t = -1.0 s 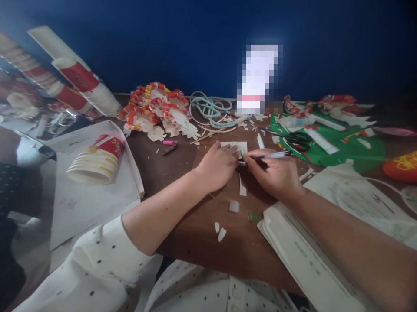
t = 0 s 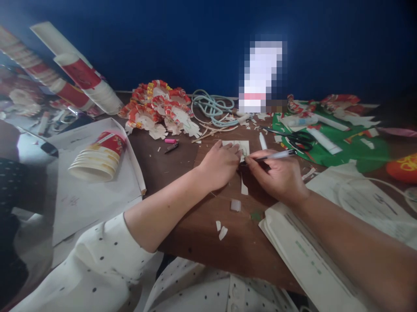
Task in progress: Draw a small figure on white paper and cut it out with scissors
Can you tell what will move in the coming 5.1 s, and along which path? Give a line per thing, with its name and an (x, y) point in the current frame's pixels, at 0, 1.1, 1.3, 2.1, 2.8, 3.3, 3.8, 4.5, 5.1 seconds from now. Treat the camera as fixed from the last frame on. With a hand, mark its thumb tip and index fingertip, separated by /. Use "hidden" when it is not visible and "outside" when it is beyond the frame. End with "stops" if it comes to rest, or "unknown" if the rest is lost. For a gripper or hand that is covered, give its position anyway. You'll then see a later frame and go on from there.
black and silver pen: (271, 157) (270, 157) (270, 157) (267, 174) (263, 170) (262, 169) (263, 170) (268, 158) (266, 158)
right hand: (248, 159)/(247, 166) (248, 159)/(247, 165) (248, 159)/(247, 166) (254, 168)/(243, 162) (252, 166)/(243, 164) (252, 167)/(242, 163) (252, 165)/(242, 158) (248, 159)/(243, 156) (246, 158)/(240, 156)

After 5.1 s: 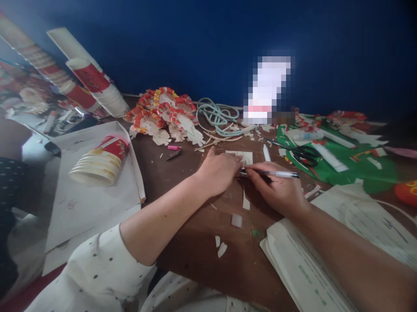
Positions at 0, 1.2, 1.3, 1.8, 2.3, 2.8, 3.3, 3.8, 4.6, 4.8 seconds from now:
left hand: (241, 169)/(243, 162) (235, 169)/(244, 164) (236, 168)/(244, 165) (238, 169)/(243, 169) (239, 170)/(243, 170) (237, 169)/(244, 167) (230, 172)/(245, 167) stops
right hand: (249, 171)/(243, 168) (250, 171)/(244, 170) (250, 172)/(244, 170) (252, 174)/(246, 172) (250, 174)/(245, 171) (248, 173)/(244, 171) (249, 174)/(245, 174) stops

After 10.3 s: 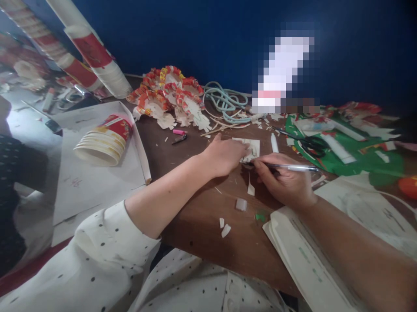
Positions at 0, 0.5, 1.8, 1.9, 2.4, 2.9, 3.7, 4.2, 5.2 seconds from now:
black and silver pen: (283, 166) (278, 163) (273, 170) (286, 168) (268, 166) (265, 164) (266, 163) (290, 152) (274, 152)
left hand: (234, 159)/(251, 156) (236, 157)/(251, 155) (235, 157)/(251, 154) (235, 157)/(251, 154) (235, 157)/(250, 157) (241, 153)/(251, 146) (246, 175)/(250, 161) stops
right hand: (257, 163)/(253, 165) (256, 160)/(252, 158) (256, 164)/(249, 159) (262, 160)/(255, 156) (264, 161)/(254, 141) (262, 158)/(255, 142) (261, 157)/(255, 141) (268, 146)/(260, 136) (254, 148)/(253, 147)

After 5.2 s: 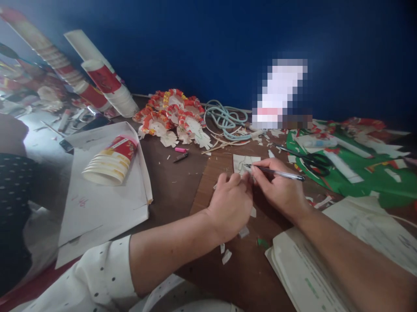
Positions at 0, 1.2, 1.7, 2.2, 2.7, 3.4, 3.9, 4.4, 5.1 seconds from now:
black and silver pen: (275, 172) (273, 171) (270, 174) (269, 175) (270, 175) (271, 178) (268, 180) (272, 176) (275, 173)
left hand: (248, 194)/(249, 181) (248, 196)/(248, 188) (247, 199)/(246, 194) (248, 199)/(247, 193) (248, 199)/(247, 194) (247, 200)/(247, 195) (246, 201)/(242, 201) (246, 198)/(244, 195) (245, 196)/(247, 189)
right hand: (254, 168)/(254, 166) (252, 168)/(251, 166) (250, 169)/(249, 170) (249, 170)/(248, 171) (250, 171)/(250, 172) (250, 173)/(249, 175) (248, 175)/(247, 178) (251, 173)/(250, 176) (254, 172)/(253, 175)

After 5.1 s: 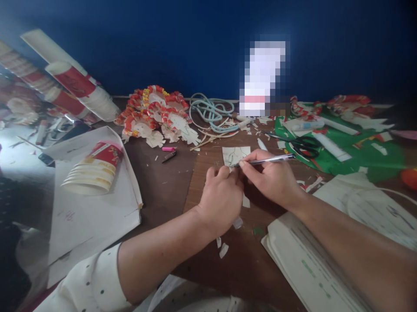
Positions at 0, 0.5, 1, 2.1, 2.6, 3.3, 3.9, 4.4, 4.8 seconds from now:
black and silver pen: (264, 160) (262, 161) (261, 161) (257, 156) (265, 160) (253, 160) (253, 160) (266, 156) (291, 148)
left hand: (238, 188)/(240, 181) (238, 188)/(238, 185) (237, 189)/(237, 187) (238, 192)/(235, 191) (237, 186)/(242, 172) (237, 187)/(239, 176) (236, 185)/(239, 169) stops
right hand: (243, 162)/(243, 165) (241, 163)/(240, 165) (241, 163)/(241, 166) (242, 161)/(241, 163) (245, 157)/(242, 151) (238, 158)/(235, 152) (237, 158)/(236, 152) (244, 155)/(242, 150) (261, 140)/(261, 142)

